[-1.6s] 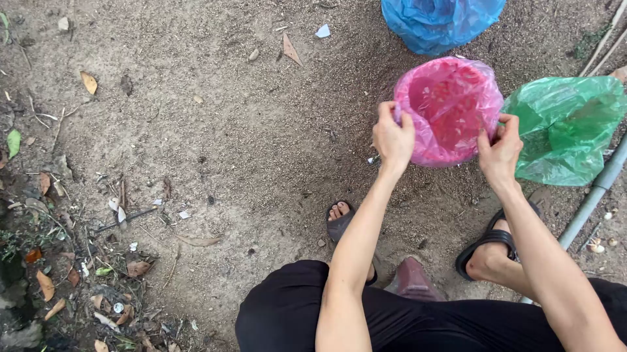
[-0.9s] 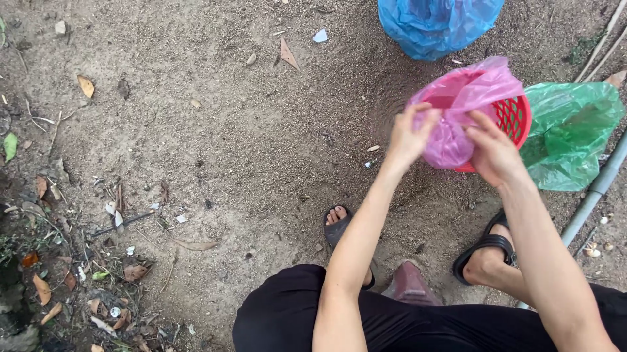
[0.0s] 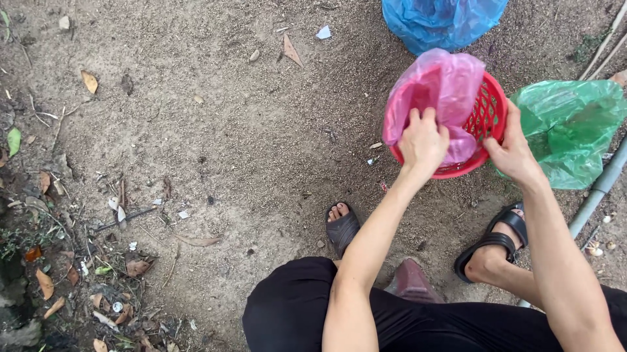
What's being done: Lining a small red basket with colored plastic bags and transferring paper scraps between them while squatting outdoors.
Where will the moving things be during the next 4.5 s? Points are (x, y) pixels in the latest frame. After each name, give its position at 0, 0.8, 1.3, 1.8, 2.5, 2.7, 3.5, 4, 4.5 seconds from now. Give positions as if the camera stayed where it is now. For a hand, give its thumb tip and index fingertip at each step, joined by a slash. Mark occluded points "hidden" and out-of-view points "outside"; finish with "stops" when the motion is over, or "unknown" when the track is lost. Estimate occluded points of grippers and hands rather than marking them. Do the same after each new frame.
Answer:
pink plastic bag: (438, 100) (282, 103) (285, 112) stops
green plastic bag: (568, 132) (568, 132) (568, 132) (532, 116) (478, 92) (465, 92) (442, 115) stops
red plastic basket: (456, 125) (447, 95) (450, 90) (438, 100) (450, 101) stops
left hand: (447, 128)/(428, 114) (319, 124)/(282, 120) (424, 118)/(390, 83) (401, 116)/(375, 92) (395, 102)/(383, 82) (383, 102)/(377, 87) (371, 122)/(372, 104) (360, 115)/(372, 114) (398, 115)/(403, 116)
right hand: (490, 138)/(504, 95) (476, 128)/(489, 111) (508, 147)/(507, 140) unknown

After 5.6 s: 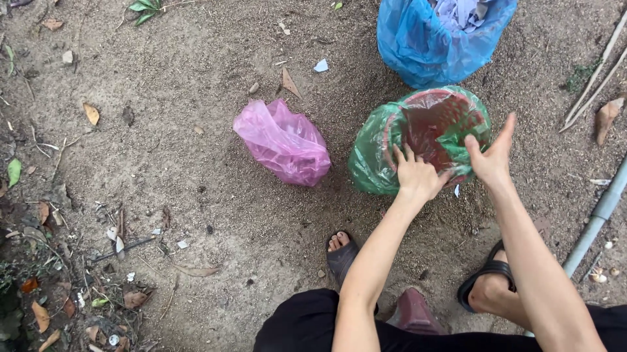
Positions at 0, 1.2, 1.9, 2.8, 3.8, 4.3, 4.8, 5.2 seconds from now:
green plastic bag: (421, 139) (429, 138) (428, 138) (389, 144) (389, 144) (389, 144) (427, 135) (380, 45)
blue plastic bag: (444, 39) (444, 39) outside (500, 113) (514, 74) (534, 67) (558, 85) (527, 99)
red plastic basket: (434, 137) (437, 123) (434, 120) (419, 134) (419, 134) (419, 134) (431, 135) (382, 40)
red plastic basket: (449, 33) (449, 33) outside (508, 95) (523, 68) (548, 64) (574, 86) (535, 99)
pile of paper scraps: (459, 13) (459, 13) outside hidden (423, 143) (423, 143) (429, 146) (393, 33)
left hand: (452, 166)/(431, 164) (394, 137)/(398, 123) (394, 138)/(396, 124) (403, 105)/(405, 92) (473, 134)/(468, 112) (439, 138)/(446, 110) (391, 144)/(381, 145) (367, 75)/(339, 72)
right hand: (477, 140)/(513, 110) (499, 36)/(497, 44) (489, 54)/(491, 53) (503, 140)/(574, 117) (512, 137)/(503, 136) (563, 122)/(573, 112) (577, 137)/(559, 130) (538, 156)/(528, 157)

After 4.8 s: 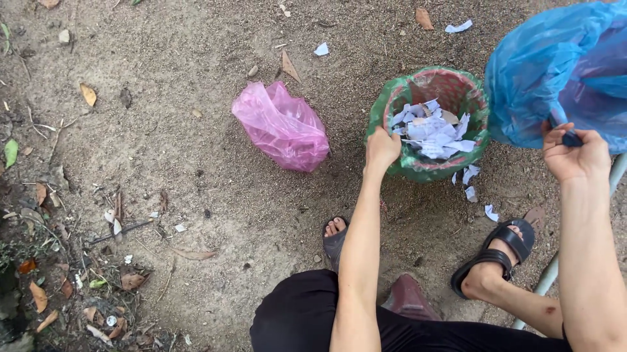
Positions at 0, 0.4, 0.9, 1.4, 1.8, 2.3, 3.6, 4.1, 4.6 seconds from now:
green plastic bag: (429, 123) (388, 30) outside (440, 25) stops
blue plastic bag: (558, 76) (528, 89) (421, 155) (426, 138) (435, 123) (424, 119) (432, 129) (433, 128) (431, 121)
red plastic basket: (434, 121) (391, 22) outside (442, 21) stops
red plastic basket: (573, 76) (535, 89) (431, 156) (436, 138) (441, 123) (430, 119) (439, 129) (439, 126) (438, 120)
pile of paper scraps: (432, 130) (401, 19) outside (459, 10) stops
small handful of paper scraps: (473, 191) (473, 191) (473, 191) (473, 191) (473, 191) (473, 191) (481, 166) (409, 128) (409, 128)
left hand: (394, 132)/(384, 133) (374, 62)/(345, 59) (435, 34)/(399, 34) (418, 66)/(398, 48) (405, 127)/(372, 104) (391, 124)/(374, 101) (398, 131)/(383, 108) (399, 127)/(385, 103) (397, 125)/(382, 100)
right hand: (575, 127)/(557, 121) (536, 145)/(527, 146) (455, 175)/(449, 167) (464, 158)/(460, 151) (508, 145)/(516, 136) (461, 184)/(477, 145) (476, 163)/(480, 158) (491, 118)/(500, 94) (440, 203)/(453, 170)

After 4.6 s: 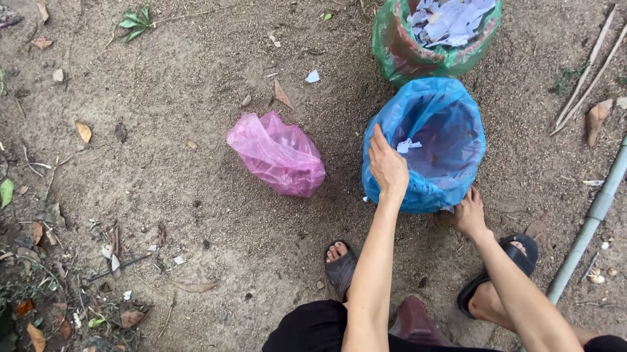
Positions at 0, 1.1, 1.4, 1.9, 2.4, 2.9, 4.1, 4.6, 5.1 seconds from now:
pink plastic bag: (277, 154) (277, 154) (277, 154) (277, 154) (277, 154) (277, 154) (317, 127) (480, 147) (494, 167)
blue plastic bag: (426, 145) (425, 188) (425, 178) (437, 191) (443, 173) (556, 153) (562, 195) stops
red plastic basket: (433, 143) (434, 163) (433, 159) (402, 162) (406, 165) (424, 151) (420, 178) stops
left hand: (391, 148)/(374, 124) (390, 154)/(364, 134) (369, 166)/(358, 167) (421, 161)/(413, 145) (405, 162)/(375, 142) (389, 169)/(370, 151) (346, 138)/(345, 137) (415, 175)/(403, 157) (423, 184)/(444, 182)
right hand: (441, 221)/(452, 187) (489, 161)/(481, 157) (478, 174)/(460, 172) (463, 171)/(473, 153) (470, 174)/(470, 157) (569, 162)/(587, 150) (463, 169)/(475, 150) (540, 152)/(525, 134) (524, 153)/(533, 132)

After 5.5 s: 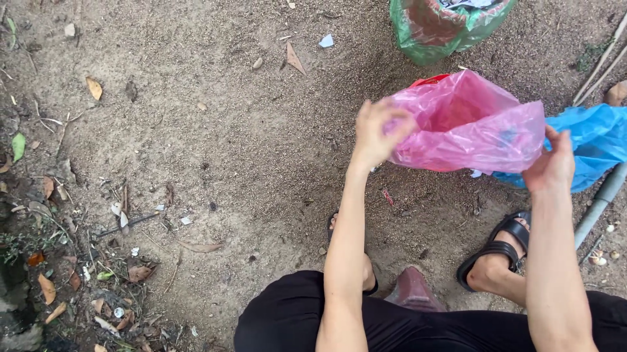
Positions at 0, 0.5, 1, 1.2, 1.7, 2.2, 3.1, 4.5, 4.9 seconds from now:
pink plastic bag: (465, 125) (460, 112) (462, 138) (456, 136) (464, 122) (442, 131) (426, 119) (414, 101) (416, 80)
red plastic basket: (443, 117) (443, 117) (443, 117) (443, 117) (443, 117) (443, 117) (443, 117) (419, 92) (420, 67)
left hand: (411, 135)/(405, 122) (403, 131)/(402, 124) (421, 133)/(407, 132) (411, 125)/(413, 131) (424, 97)/(427, 91) (385, 118)/(388, 112) (380, 140)/(374, 130) (382, 119)/(372, 88) (380, 112)/(371, 87)
right hand: (560, 129)/(538, 119) (508, 142)/(524, 103) (507, 127)/(515, 107) (504, 125)/(510, 106) (511, 116)/(516, 97) (497, 138)/(491, 128) (465, 148)/(465, 141) (503, 94)/(509, 81) (485, 32)/(486, 31)

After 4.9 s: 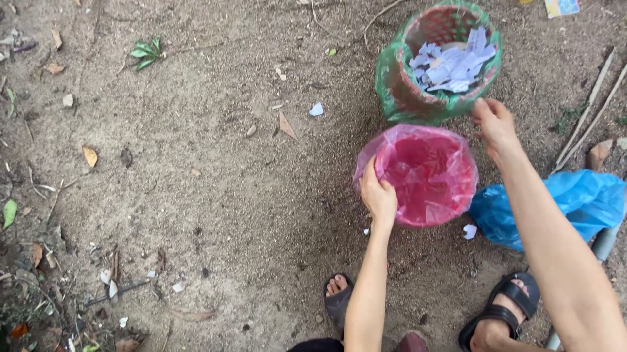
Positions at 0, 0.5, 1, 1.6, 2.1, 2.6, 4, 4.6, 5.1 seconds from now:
pink plastic bag: (419, 174) (415, 169) (417, 198) (395, 312) (395, 312) (421, 235) (395, 116) (428, 83) (434, 82)
green plastic bag: (438, 63) (433, 72) (501, 114) (473, 172) (470, 208) (517, 149) (423, 220) stops
red plastic basket: (445, 58) (441, 65) (505, 116) (494, 170) (510, 179) (539, 155) (426, 222) stops
red plastic basket: (425, 177) (419, 170) (422, 200) (399, 318) (399, 318) (424, 240) (398, 116) (431, 84) (438, 82)
pile of paper scraps: (452, 65) (447, 73) (501, 109) (408, 227) (413, 226) (419, 225) (396, 109) (430, 89) (437, 81)
left hand: (381, 179)/(370, 156) (378, 182)/(369, 160) (379, 187)/(373, 161) (356, 179)/(366, 161) (382, 183)/(383, 168) (392, 196)/(368, 171) (373, 136)/(350, 129) (418, 110)/(386, 106) (423, 154)/(385, 124)
right hand: (478, 103)/(477, 100) (452, 101)/(446, 104) (514, 151)/(525, 125) (486, 206)/(556, 204) (486, 221)/(497, 204) (557, 195)/(552, 193) (490, 203)/(488, 189) (476, 186)/(472, 176) (490, 182)/(482, 171)

